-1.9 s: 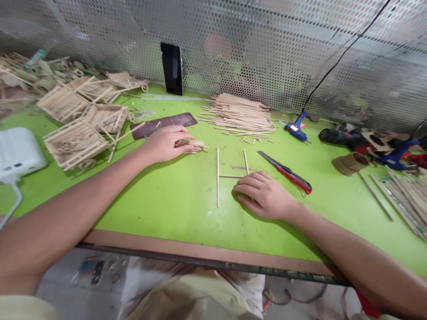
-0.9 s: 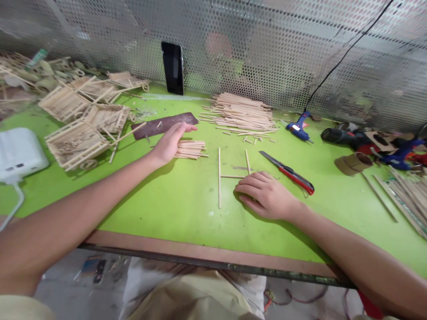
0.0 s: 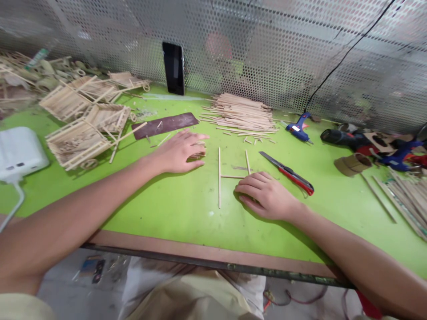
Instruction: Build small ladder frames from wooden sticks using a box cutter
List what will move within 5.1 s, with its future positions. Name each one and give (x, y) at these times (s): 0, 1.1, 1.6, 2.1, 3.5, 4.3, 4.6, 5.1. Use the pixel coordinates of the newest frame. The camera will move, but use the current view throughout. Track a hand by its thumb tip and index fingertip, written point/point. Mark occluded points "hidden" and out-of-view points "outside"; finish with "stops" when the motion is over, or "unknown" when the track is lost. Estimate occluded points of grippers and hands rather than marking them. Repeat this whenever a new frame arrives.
left hand: (205, 165)/(205, 158) (209, 166)/(212, 159) (206, 162)/(207, 152) (205, 149)/(202, 133) (208, 154)/(207, 139) (199, 146)/(204, 133) (197, 145)/(203, 133) (196, 145)/(203, 137)
right hand: (240, 196)/(234, 194) (240, 196)/(234, 194) (240, 196)/(234, 195) (240, 196)/(235, 194) (239, 196)/(234, 194) (260, 136)/(258, 133) (254, 134)/(252, 134) (259, 105)/(260, 110)

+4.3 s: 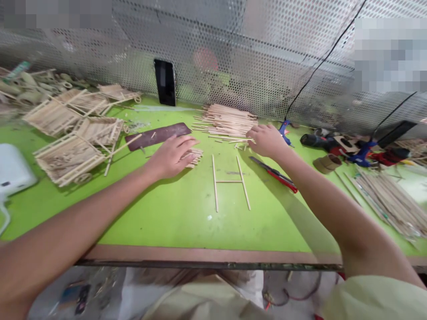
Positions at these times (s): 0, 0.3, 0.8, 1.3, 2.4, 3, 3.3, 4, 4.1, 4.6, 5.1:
long wooden stick: hidden hidden (250, 117) (230, 146) (245, 173) (260, 177) (254, 179) (240, 183) (240, 182) (245, 194) (247, 200)
left hand: (195, 154)/(198, 143) (193, 154)/(197, 143) (192, 154)/(197, 146) (212, 177)/(211, 171) (203, 171)/(203, 171) (200, 170)/(204, 168) (201, 171)/(204, 169) (213, 183)/(216, 179) (212, 182)/(216, 179) (211, 183)/(219, 172) (215, 186)/(208, 189)
right hand: (249, 143)/(247, 140) (244, 141)/(242, 141) (246, 117)/(247, 121) (233, 131)/(240, 137) (242, 160)/(245, 167) (258, 196)/(257, 209) (238, 193)/(246, 201) (227, 183)/(234, 193) (227, 182)/(233, 193) (234, 187)/(236, 197) (217, 189)/(217, 200)

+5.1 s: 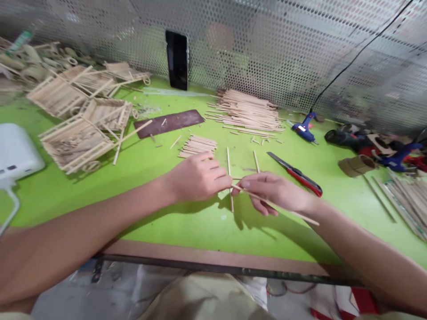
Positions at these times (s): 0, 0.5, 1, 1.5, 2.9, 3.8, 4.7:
long wooden stick: (270, 203) (248, 85) (202, 92) (200, 92) (197, 91) (272, 138) (235, 227)
left hand: (232, 184)/(223, 186) (204, 142)/(198, 139) (201, 136)/(191, 130) (202, 136)/(191, 130) (201, 137)/(193, 127) (189, 129)/(196, 128) (227, 192)/(231, 176)
right hand: (237, 187)/(233, 198) (212, 113)/(222, 125) (193, 112)/(199, 121) (193, 115)/(197, 120) (193, 114)/(199, 120) (237, 153)/(251, 169) (234, 223)/(227, 220)

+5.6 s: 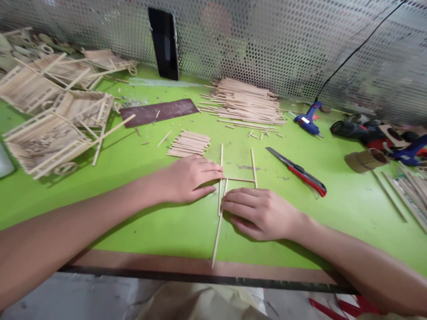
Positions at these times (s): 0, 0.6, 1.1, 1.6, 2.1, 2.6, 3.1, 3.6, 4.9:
red and black box cutter: (298, 171) (298, 171) (298, 171) (292, 166) (294, 166) (243, 212) (239, 220) stops
H-shaped wooden stick frame: (239, 180) (237, 182) (237, 181) (236, 166) stops
left hand: (217, 188)/(224, 178) (220, 190)/(223, 179) (218, 198)/(222, 186) stops
right hand: (232, 217)/(221, 212) (230, 219)/(216, 209) (230, 217)/(215, 205) (276, 162)/(282, 161) (284, 167)/(290, 165) (248, 207)/(243, 212) (246, 216)/(242, 220) stops

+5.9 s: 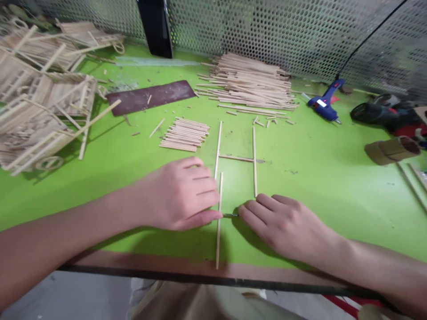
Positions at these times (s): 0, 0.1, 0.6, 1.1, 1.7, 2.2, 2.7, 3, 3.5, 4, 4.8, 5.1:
long wooden stick: (219, 220) (219, 220) (219, 221) (221, 215) (221, 214) (218, 213) (224, 205) (223, 205) (222, 205) (221, 204) stops
red and black box cutter: (240, 215) (241, 215) (241, 217) (242, 211) (240, 210) (236, 211) (242, 202) (241, 201) (241, 202) (235, 202) stops
left hand: (223, 210)/(209, 204) (222, 215)/(206, 211) (213, 209)/(203, 223) (215, 202)/(207, 213) (217, 201)/(207, 213) (215, 202)/(202, 208) (234, 221)/(236, 178) (232, 224)/(235, 179) (232, 215)/(235, 177) (217, 191)/(213, 197) (226, 218)/(229, 177) (224, 219)/(227, 178)
right hand: (253, 215)/(249, 223) (253, 215)/(249, 222) (250, 215)/(251, 224) (253, 209)/(251, 217) (248, 211)/(248, 218) (243, 207)/(246, 213) (247, 202)/(249, 209) (246, 201)/(247, 208) (248, 201)/(249, 209) (244, 200)/(244, 209) (240, 201)/(241, 206) (244, 199)/(245, 206)

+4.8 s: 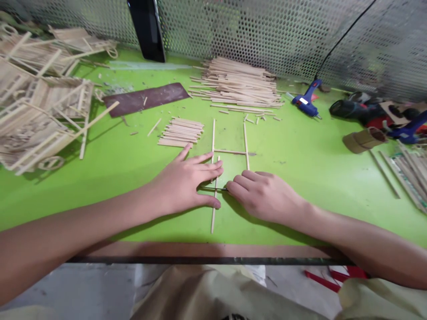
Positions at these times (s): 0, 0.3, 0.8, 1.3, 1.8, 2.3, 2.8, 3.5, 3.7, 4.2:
long wooden stick: (216, 194) (215, 193) (213, 194) (220, 176) (244, 150) (234, 168) (236, 175) (238, 177) (238, 177) (235, 183)
red and black box cutter: (230, 190) (231, 189) (226, 191) (237, 176) (291, 178) (288, 145) (296, 155) stops
left hand: (223, 206)/(224, 170) (221, 207)/(222, 172) (211, 182)/(201, 191) (193, 147)/(172, 170) (248, 176)/(226, 190) (224, 168)/(214, 172) (233, 179)/(222, 179) (235, 179)/(222, 180) (236, 180)/(222, 180) (226, 185)/(218, 183)
right hand: (235, 189)/(236, 195) (238, 188)/(239, 195) (233, 189)/(236, 196) (240, 172)/(240, 177) (273, 167)/(264, 166) (275, 137)/(271, 135) (248, 176)/(243, 187) (246, 180)/(243, 189) (246, 180)/(242, 188) (242, 185)/(236, 193)

